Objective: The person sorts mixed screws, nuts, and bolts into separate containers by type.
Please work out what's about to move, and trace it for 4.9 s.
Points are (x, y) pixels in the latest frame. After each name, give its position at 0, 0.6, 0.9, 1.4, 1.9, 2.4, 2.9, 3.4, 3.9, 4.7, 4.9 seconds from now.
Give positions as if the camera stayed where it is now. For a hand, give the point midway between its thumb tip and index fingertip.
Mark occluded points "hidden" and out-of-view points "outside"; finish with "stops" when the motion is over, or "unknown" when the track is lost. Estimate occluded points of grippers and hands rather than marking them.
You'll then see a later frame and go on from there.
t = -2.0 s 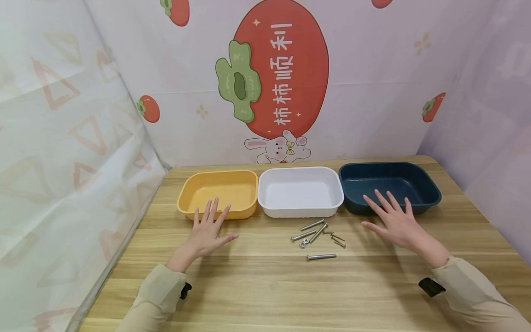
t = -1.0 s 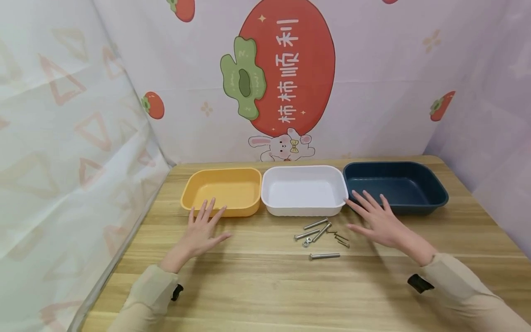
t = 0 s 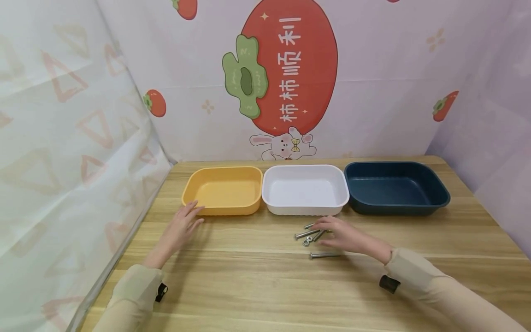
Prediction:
small silver hex nut: (306, 243) (306, 243) (306, 243) (304, 242) (304, 242) (301, 240) (292, 232) (275, 219) (262, 206) (251, 198) (247, 196)
right hand: (314, 239) (307, 245) (306, 246) (305, 247) (305, 247) (301, 243) (290, 233) (273, 220) (259, 206) (249, 199) (249, 199)

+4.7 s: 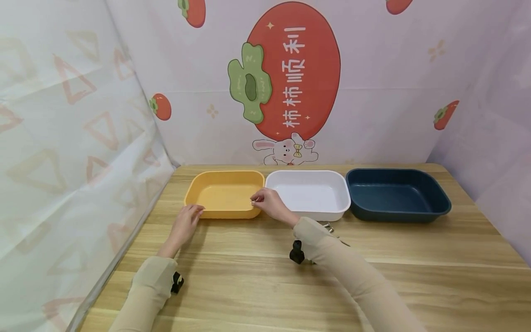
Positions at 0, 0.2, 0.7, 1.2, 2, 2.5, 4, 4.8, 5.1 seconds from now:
small silver hex nut: (253, 201) (249, 199) (240, 195) stops
small silver hex nut: (311, 244) (311, 244) (311, 244) (311, 244) (310, 244) (309, 244) (308, 244) (298, 239) (291, 234)
right hand: (251, 202) (251, 202) (260, 207) (276, 221) (307, 244) (311, 246) (309, 247) (297, 240) (290, 237)

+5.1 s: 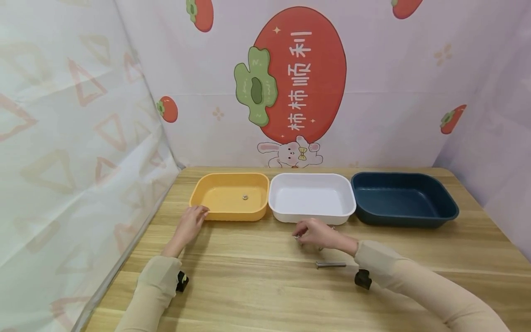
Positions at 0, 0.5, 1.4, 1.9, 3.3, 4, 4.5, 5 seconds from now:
small silver hex nut: (296, 237) (284, 227) (267, 213) (258, 210) (242, 199) stops
left hand: (207, 215) (207, 214) (206, 215) (207, 215) (208, 213) (238, 208) (262, 209) (278, 212)
right hand: (295, 240) (284, 229) (266, 215) (258, 210) (267, 214) (301, 232) (319, 246) (331, 261)

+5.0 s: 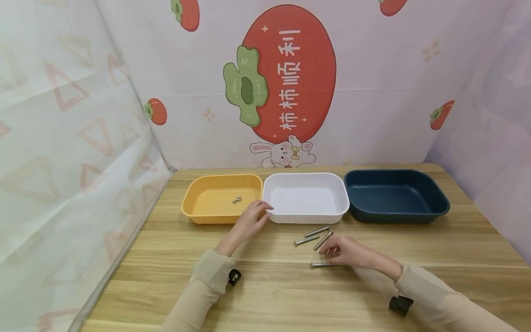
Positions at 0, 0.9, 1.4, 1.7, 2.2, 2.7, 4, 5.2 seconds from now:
long silver bolt: (325, 265) (325, 265) (326, 261) (326, 254) (328, 241) (326, 224) (320, 209) hidden
right hand: (326, 261) (326, 268) (327, 264) (327, 257) (330, 243) (328, 227) (321, 210) (320, 223)

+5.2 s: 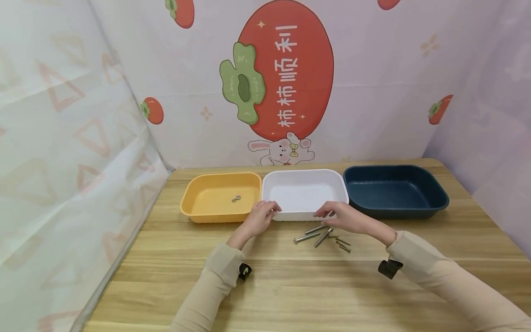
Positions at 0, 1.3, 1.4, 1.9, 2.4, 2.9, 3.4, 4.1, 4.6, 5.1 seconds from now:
long silver bolt: (324, 237) (323, 237) (323, 237) (324, 237) (324, 237) (324, 238) (322, 236) (322, 234) (322, 229) (319, 222)
right hand: (320, 220) (329, 232) (329, 232) (330, 232) (330, 233) (331, 235) (331, 234) (331, 232) (331, 228) (330, 220)

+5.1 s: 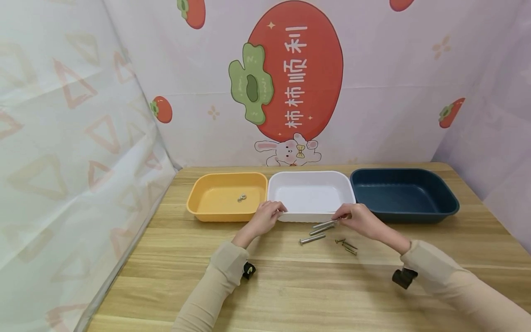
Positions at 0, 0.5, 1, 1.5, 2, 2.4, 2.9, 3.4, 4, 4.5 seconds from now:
long silver bolt: (326, 223) (326, 213) (326, 205) (324, 198) (322, 194) (321, 207) stops
right hand: (337, 222) (336, 212) (337, 203) (335, 198) (332, 193) (328, 192) (326, 198) (325, 204) (324, 215) (319, 228)

